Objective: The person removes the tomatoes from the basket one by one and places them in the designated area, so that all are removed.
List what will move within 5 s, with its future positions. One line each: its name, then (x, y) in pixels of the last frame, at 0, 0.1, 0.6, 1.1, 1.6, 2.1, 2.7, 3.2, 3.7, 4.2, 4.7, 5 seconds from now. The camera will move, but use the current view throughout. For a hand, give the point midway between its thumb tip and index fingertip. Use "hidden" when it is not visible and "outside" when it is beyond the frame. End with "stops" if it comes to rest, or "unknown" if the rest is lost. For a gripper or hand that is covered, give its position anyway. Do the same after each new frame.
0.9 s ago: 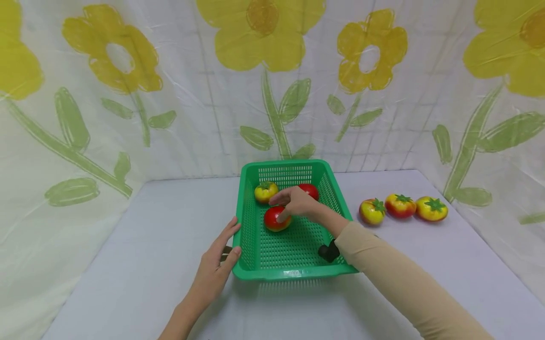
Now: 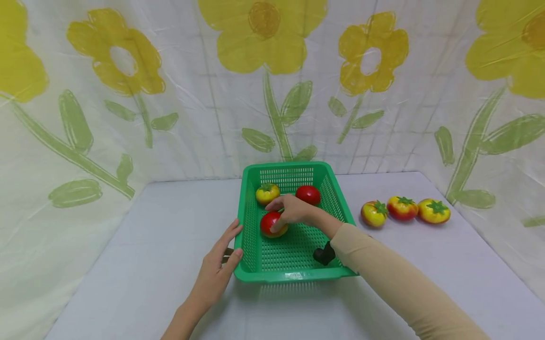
red and yellow tomato: (274, 224) (274, 224) (272, 219) (273, 213) (276, 210) (280, 199) (287, 198) (294, 200) (299, 199) (308, 199) (314, 199) (316, 202)
right hand: (265, 219) (264, 219) (263, 216) (265, 208) (269, 204) (272, 195) (280, 191) (287, 192) (293, 191) (302, 191) (307, 192) (309, 194)

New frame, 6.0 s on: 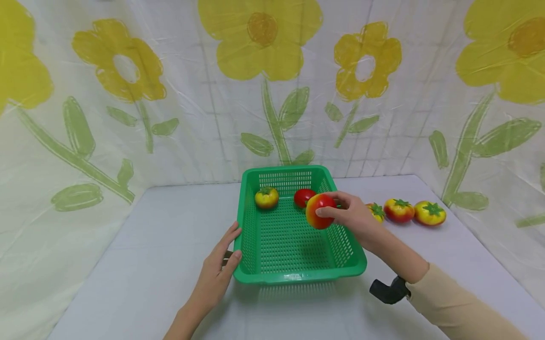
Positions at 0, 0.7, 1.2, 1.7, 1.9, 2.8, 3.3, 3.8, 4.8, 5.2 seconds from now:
red and yellow tomato: (321, 212) (327, 212) (346, 213) (366, 213) (372, 215) (394, 229) (391, 232) (390, 235) (387, 239) (387, 242)
right hand: (315, 204) (325, 204) (347, 204) (369, 205) (377, 205) (390, 221) (388, 224) (388, 230) (387, 231) (386, 236)

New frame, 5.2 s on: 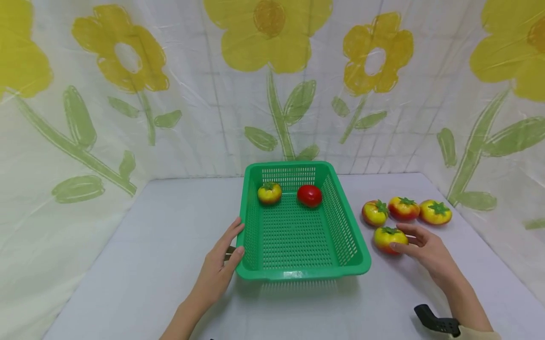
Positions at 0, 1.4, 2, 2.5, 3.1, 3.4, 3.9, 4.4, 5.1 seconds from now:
right hand: (391, 234) (389, 232) (388, 233) (390, 231) (396, 225) (397, 225) (403, 221) (395, 211) (318, 162)

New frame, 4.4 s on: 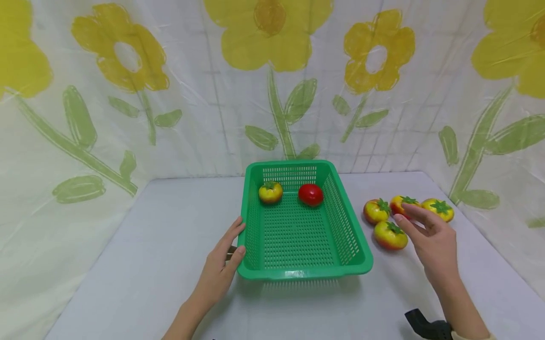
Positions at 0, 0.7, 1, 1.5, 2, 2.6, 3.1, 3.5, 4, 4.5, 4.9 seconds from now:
right hand: (397, 210) (319, 161) (291, 159) (273, 170) (271, 182) (274, 186) (271, 188) (269, 190) (270, 195) stops

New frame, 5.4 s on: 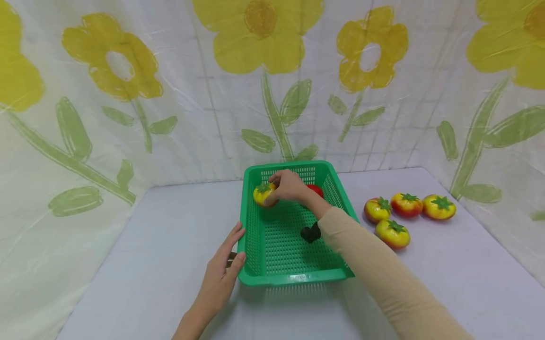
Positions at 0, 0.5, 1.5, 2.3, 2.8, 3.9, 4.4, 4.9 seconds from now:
yellow tomato with green stem: (265, 195) (267, 186) (277, 184) (288, 174) (294, 182) (312, 194) (319, 200) (328, 205)
right hand: (263, 192) (263, 186) (274, 184) (286, 173) (292, 181) (312, 193) (319, 199) (328, 205)

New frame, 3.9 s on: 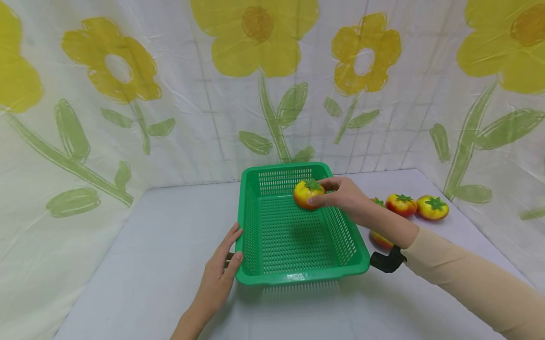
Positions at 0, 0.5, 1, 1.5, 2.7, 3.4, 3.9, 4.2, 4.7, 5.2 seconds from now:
yellow tomato with green stem: (308, 195) (316, 200) (324, 205) (333, 206) (375, 207) (387, 211) (406, 213) (419, 220) (425, 217) (431, 222)
right hand: (308, 193) (316, 200) (324, 205) (334, 206) (378, 207) (390, 210) (409, 214) (419, 220) (425, 218) (429, 221)

